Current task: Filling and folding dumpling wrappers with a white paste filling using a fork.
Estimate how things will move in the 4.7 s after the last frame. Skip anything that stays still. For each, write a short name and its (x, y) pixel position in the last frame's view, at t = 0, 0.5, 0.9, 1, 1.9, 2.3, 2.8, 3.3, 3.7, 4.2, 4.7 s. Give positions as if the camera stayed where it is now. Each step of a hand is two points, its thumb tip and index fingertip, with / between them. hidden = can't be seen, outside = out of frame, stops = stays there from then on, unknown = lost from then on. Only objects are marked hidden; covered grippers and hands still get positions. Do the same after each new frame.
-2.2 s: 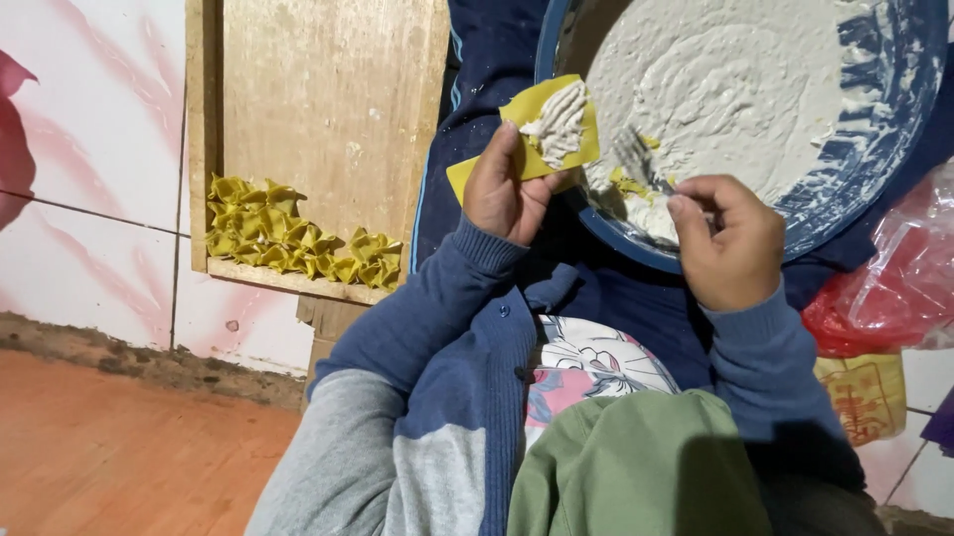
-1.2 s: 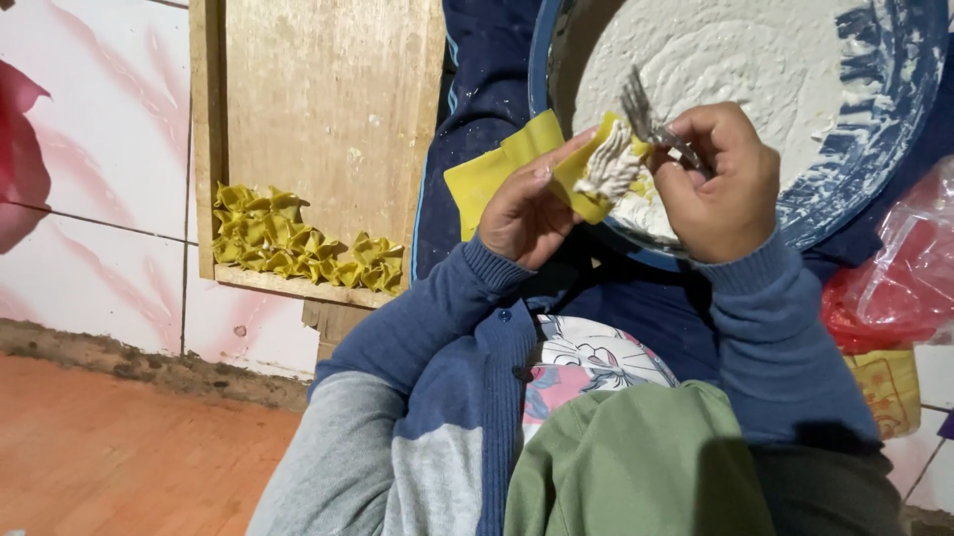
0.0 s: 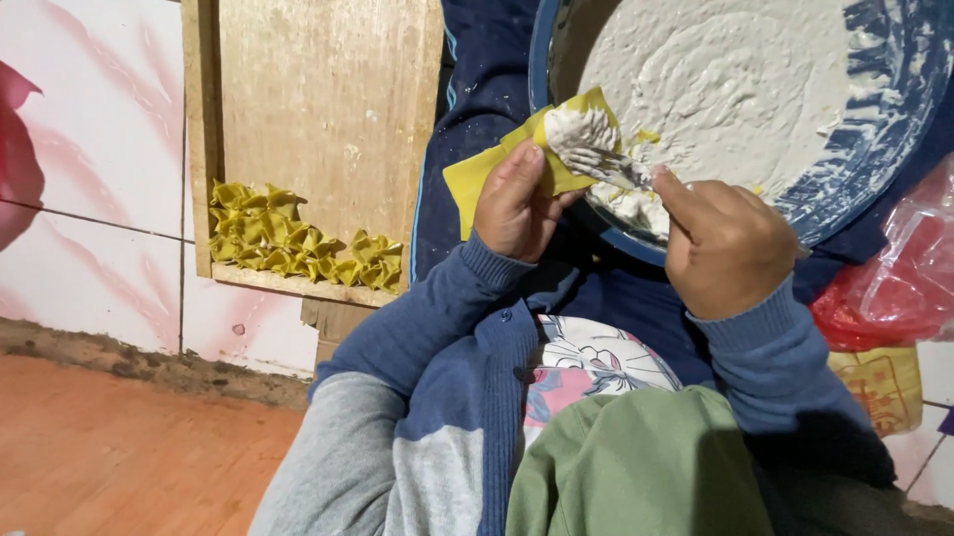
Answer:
metal fork: (644, 183) (725, 178) (715, 175) (719, 178) (603, 202) (673, 180) (664, 199) (662, 206) (660, 196) (644, 202) (675, 188)
yellow dumpling wrapper with white filling: (578, 141) (551, 129) (556, 129) (555, 127) (564, 140) (565, 138) (601, 177) (611, 198) (607, 205) (599, 218) (615, 189)
left hand: (534, 156)/(562, 137) (497, 137)/(529, 113) (505, 143)/(537, 122) (506, 145)/(538, 121) (523, 153)/(541, 133) (522, 144)/(546, 125) (546, 157)/(584, 149) (588, 174)/(614, 181) (592, 176)/(620, 201) (588, 182)/(623, 199) (584, 188)/(618, 166)
right hand: (693, 211)/(661, 172) (758, 190)/(740, 173) (748, 187)/(730, 183) (746, 182)/(731, 167) (636, 206)/(607, 195) (695, 197)/(694, 186) (634, 186)/(637, 185) (634, 175)/(632, 183) (652, 189)/(646, 194) (632, 208)/(629, 195) (653, 196)/(658, 180)

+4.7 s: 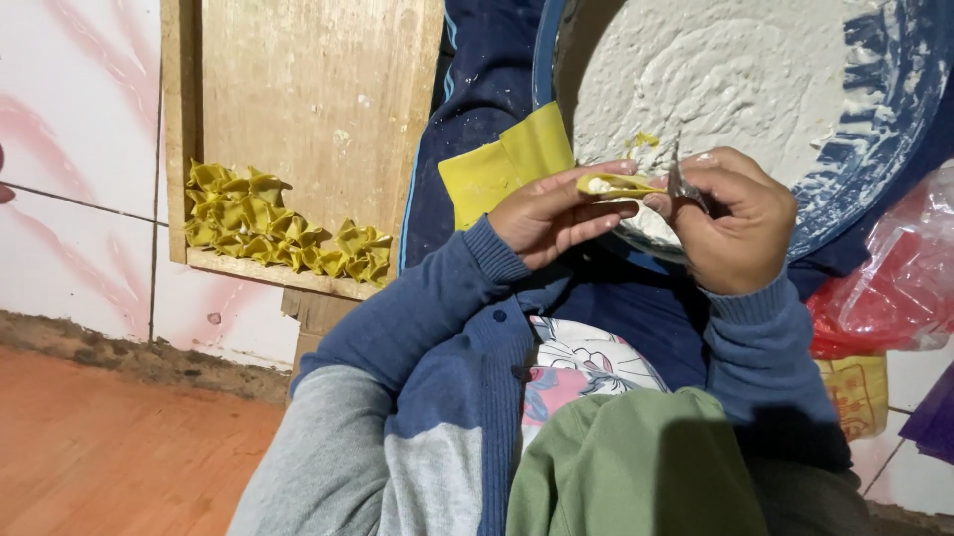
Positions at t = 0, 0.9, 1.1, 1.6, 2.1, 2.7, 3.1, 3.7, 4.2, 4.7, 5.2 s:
metal fork: (681, 189) (653, 211) (649, 215) (647, 218) (685, 195) (682, 196) (660, 200) (657, 197) (661, 195) (656, 183) (673, 165)
yellow dumpling wrapper with white filling: (620, 188) (613, 206) (612, 209) (609, 212) (620, 208) (621, 211) (617, 198) (619, 192) (585, 194) (407, 142) (248, 167)
left hand: (589, 185)/(623, 164) (615, 209)/(619, 176) (613, 216)/(615, 180) (602, 212)/(611, 189) (591, 209)/(612, 186) (606, 215)/(614, 186) (616, 218)/(618, 177) (613, 231)/(614, 185) (592, 214)/(590, 165) (417, 154)/(395, 137) (245, 178)/(235, 185)
right hand: (658, 196)/(665, 180) (643, 210)/(640, 209) (636, 214)/(632, 213) (630, 209)/(626, 209) (662, 216)/(659, 214) (647, 219)/(648, 218) (603, 226)/(633, 193) (603, 209)/(625, 187) (623, 203)/(638, 194) (662, 201)/(657, 177) (674, 185)/(671, 163)

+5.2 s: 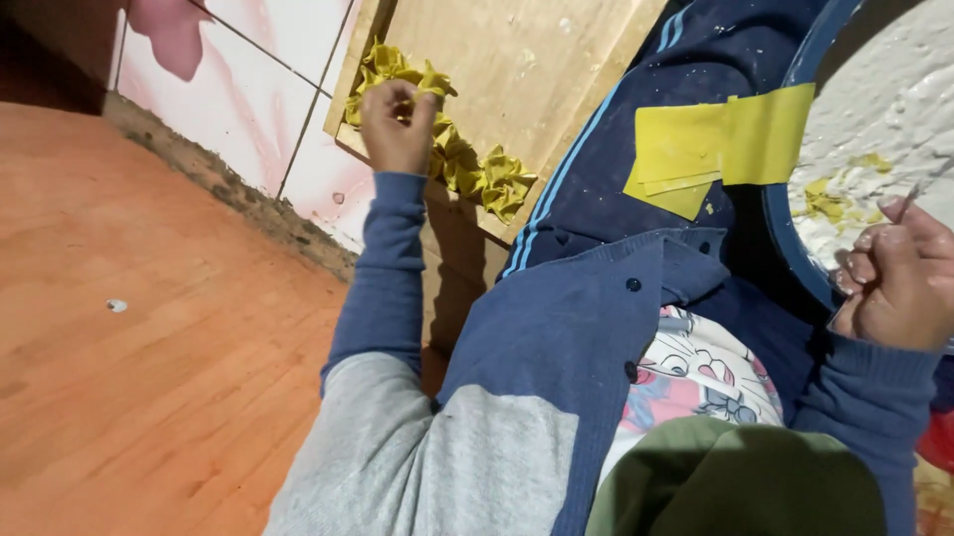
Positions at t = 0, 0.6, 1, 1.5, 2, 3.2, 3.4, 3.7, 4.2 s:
metal fork: (903, 208) (903, 202) (897, 204) (907, 228) (932, 267) (942, 265) (919, 268) (912, 268) (925, 283)
plain yellow wrapper sheet: (766, 136) (766, 136) (766, 136) (766, 136) (782, 114) (717, 147) (718, 150) (710, 177) (710, 193)
left hand: (422, 95)/(413, 99) (448, 101)/(436, 104) (460, 99)/(445, 86) (716, 164)/(714, 147) (799, 170)/(798, 160) (716, 143)/(738, 112) (713, 142)/(734, 112) (696, 168)/(718, 137) (706, 195)/(720, 162)
right hand: (895, 233)/(899, 206) (888, 233)/(892, 204) (888, 232)/(887, 206) (898, 255)/(917, 230) (934, 293)/(946, 268) (948, 289)/outside (916, 292)/(939, 276) (921, 276)/(915, 261) (945, 282)/(935, 289)

